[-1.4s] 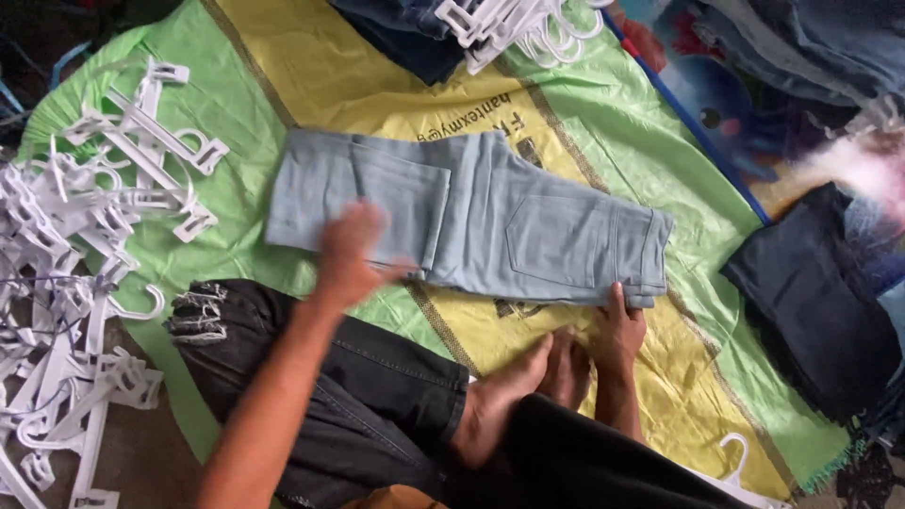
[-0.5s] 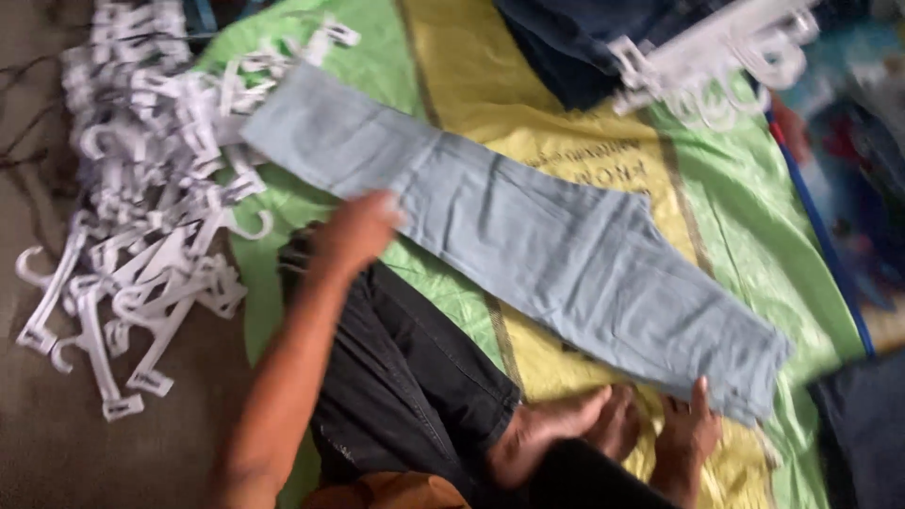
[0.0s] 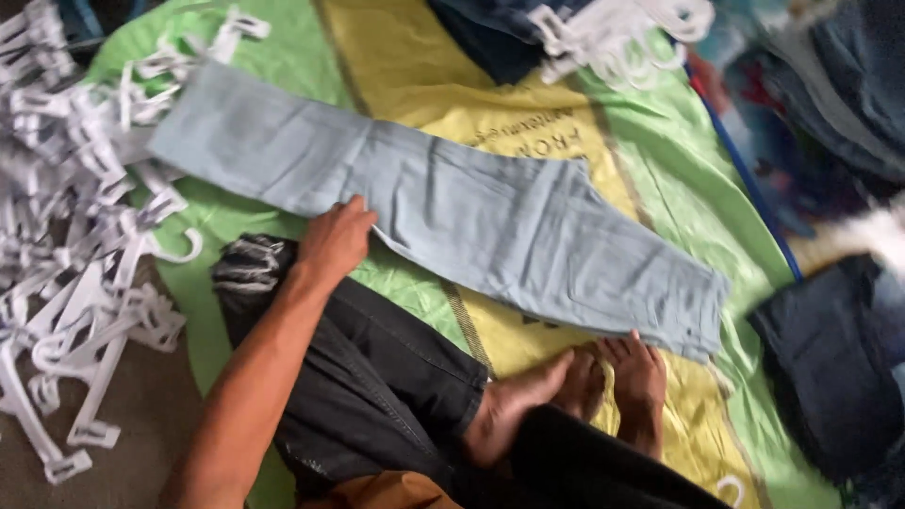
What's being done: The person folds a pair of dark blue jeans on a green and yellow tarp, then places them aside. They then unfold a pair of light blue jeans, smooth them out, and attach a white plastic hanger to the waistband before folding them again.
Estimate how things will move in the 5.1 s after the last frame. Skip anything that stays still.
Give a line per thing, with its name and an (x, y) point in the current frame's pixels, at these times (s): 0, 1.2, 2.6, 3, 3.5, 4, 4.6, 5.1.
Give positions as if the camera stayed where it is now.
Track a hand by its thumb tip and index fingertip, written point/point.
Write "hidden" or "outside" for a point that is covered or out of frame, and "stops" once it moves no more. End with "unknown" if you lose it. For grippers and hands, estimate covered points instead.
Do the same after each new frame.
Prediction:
light blue jeans: (460, 219) (471, 244) (494, 238) (490, 225) (482, 219) (484, 210) (485, 228) (476, 234)
left hand: (359, 227)/(364, 228) (324, 183)/(296, 168) (254, 150)/(243, 133) (307, 117)/(310, 126) (308, 83)/(300, 96) (334, 46)/(319, 29) (366, 168)/(359, 160) (454, 230)/(443, 210)
right hand: (632, 344)/(629, 332) (680, 362)/(662, 365) (699, 310)/(723, 324) (589, 312)/(621, 285) (585, 306)/(617, 280) (582, 301)/(613, 274) (536, 354)/(541, 352) (566, 322)/(580, 311)

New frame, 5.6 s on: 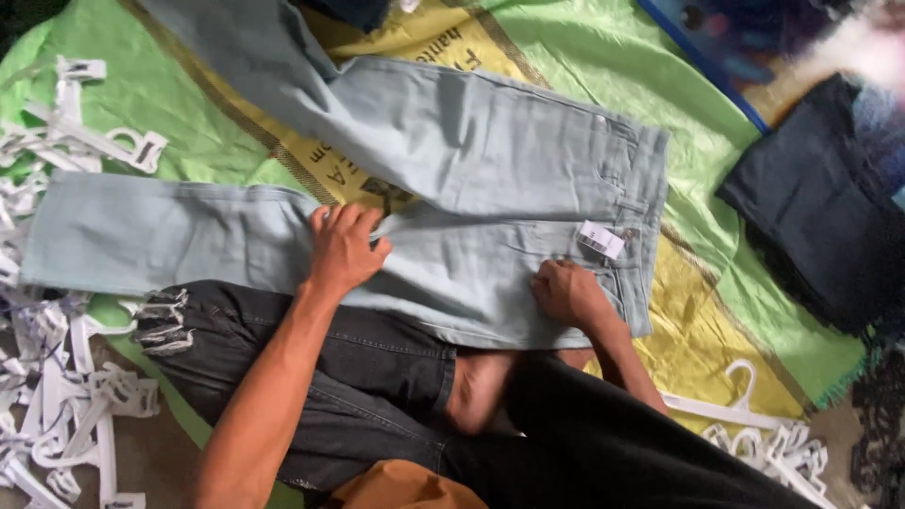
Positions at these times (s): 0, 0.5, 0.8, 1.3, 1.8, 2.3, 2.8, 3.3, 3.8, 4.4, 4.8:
light blue jeans: (431, 219) (458, 203) (454, 203) (463, 197) (450, 193) (421, 191) (423, 198) (421, 179) (410, 183) (438, 190) (432, 187)
left hand: (389, 240)/(381, 220) (424, 212)/(412, 193) (314, 213)/(304, 181) (271, 210)/(262, 186) (251, 71)/(252, 90) (219, 143)/(212, 148) (152, 81)/(136, 85) (145, 135)/(77, 136) (268, 118)/(245, 96) (553, 379)/(535, 338) (544, 380)/(538, 346)
right hand: (536, 279)/(544, 275) (552, 232)/(576, 195) (556, 232)/(590, 200) (509, 205)/(530, 164) (517, 221)/(575, 181) (559, 198)/(591, 182) (582, 142)/(597, 112) (584, 150)/(606, 114) (530, 314)/(535, 282) (627, 328)/(629, 331) (630, 333)/(630, 338)

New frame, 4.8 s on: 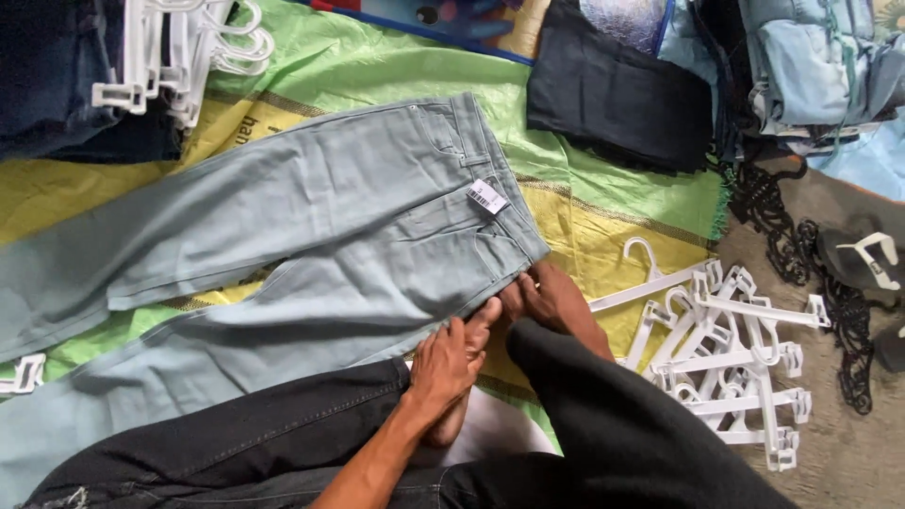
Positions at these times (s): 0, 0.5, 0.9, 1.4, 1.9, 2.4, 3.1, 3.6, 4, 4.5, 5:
light blue jeans: (290, 254) (283, 260) (287, 256) (287, 256) (287, 256) (287, 256) (287, 256) (341, 229) (339, 218) (288, 257) (288, 257)
left hand: (482, 358)/(459, 332) (518, 435)/(510, 424) (491, 423)/(478, 407) (459, 248)/(452, 247) (469, 205)/(455, 189) (437, 248)/(419, 244) (236, 332)/(234, 320) (105, 450)/(86, 508) outside (204, 267)/(211, 260) (387, 211)/(376, 185)
right hand: (523, 276)/(531, 280) (522, 268)/(544, 257) (482, 291)/(488, 268) (472, 282)/(487, 254) (482, 292)/(491, 262) (481, 284)/(490, 258) (497, 274)/(507, 254) (524, 212)/(538, 221) unknown

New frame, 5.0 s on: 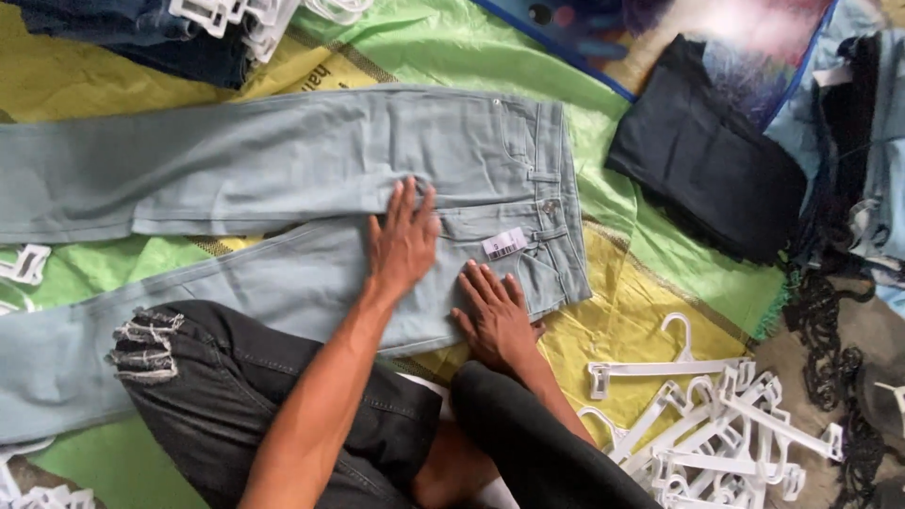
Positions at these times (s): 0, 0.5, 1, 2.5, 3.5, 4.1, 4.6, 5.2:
white plastic clip hanger: (673, 368) (673, 368) (673, 368) (676, 351) (595, 327) (593, 332) (713, 265) (630, 231)
left hand: (434, 219)/(431, 188) (393, 212)/(391, 182) (353, 228)/(319, 186) (574, 286)/(573, 300) (586, 289)/(575, 313) (576, 288)/(575, 307) (585, 287)/(584, 298) (573, 300)/(573, 299)
right hand: (452, 313)/(458, 276) (449, 314)/(457, 279) (450, 315)/(458, 277) (634, 355)/(650, 366) (637, 289)/(634, 284) (586, 355)/(578, 357) (637, 312)/(645, 295) (599, 304)/(600, 289)

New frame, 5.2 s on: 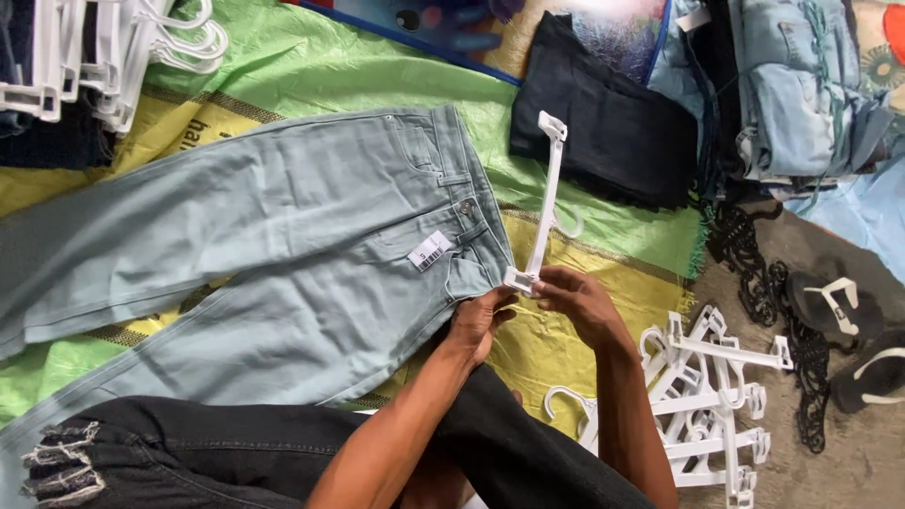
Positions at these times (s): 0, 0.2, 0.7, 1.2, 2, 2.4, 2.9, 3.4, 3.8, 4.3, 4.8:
light blue jeans: (247, 269) (252, 267) (247, 266) (247, 266) (243, 269) (243, 269) (256, 251) (260, 232) stops
white plastic clip hanger: (547, 209) (556, 199) (529, 189) (511, 192) (507, 196) (507, 190) (512, 199) (501, 182) (501, 174) (515, 154) (513, 143)
left hand: (514, 288)/(515, 287) (517, 289)/(517, 290) (518, 286)/(515, 293) (521, 282)/(516, 292) (551, 336)/(550, 339) (470, 196)/(474, 196) (452, 119)/(455, 95) (453, 105)/(455, 93) (451, 101)/(458, 89) (452, 89)/(456, 87) (457, 86)/(465, 84)
right hand: (536, 287)/(537, 271) (545, 272)/(547, 259) (539, 261)/(542, 251) (525, 264)/(528, 254) (537, 259)/(537, 251) (597, 182)/(593, 176) (484, 127)/(495, 116) (470, 113)/(483, 115) (469, 111)/(481, 117) (491, 93)/(502, 104) (483, 95)/(495, 104)

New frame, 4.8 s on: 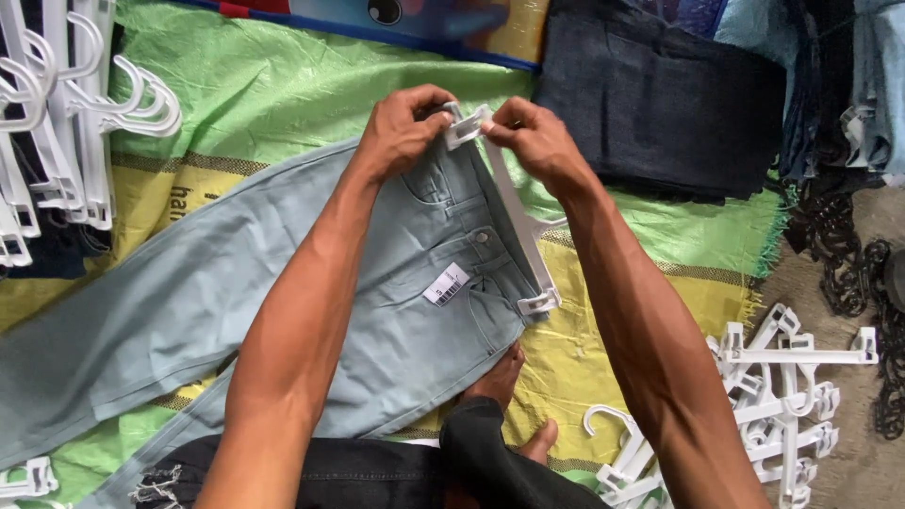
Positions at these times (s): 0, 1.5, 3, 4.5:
light blue jeans: (254, 322) (270, 306) (277, 286) (300, 265)
white plastic clip hanger: (518, 215) (540, 124) (531, 151) (531, 151)
left hand: (446, 119)/(457, 111) outside/(145, 496) (13, 483)/outside (230, 400)/(221, 397)
right hand: (480, 127)/(496, 138) (559, 153)/(576, 170) (340, 424)/(309, 402) (394, 257)/(401, 238)

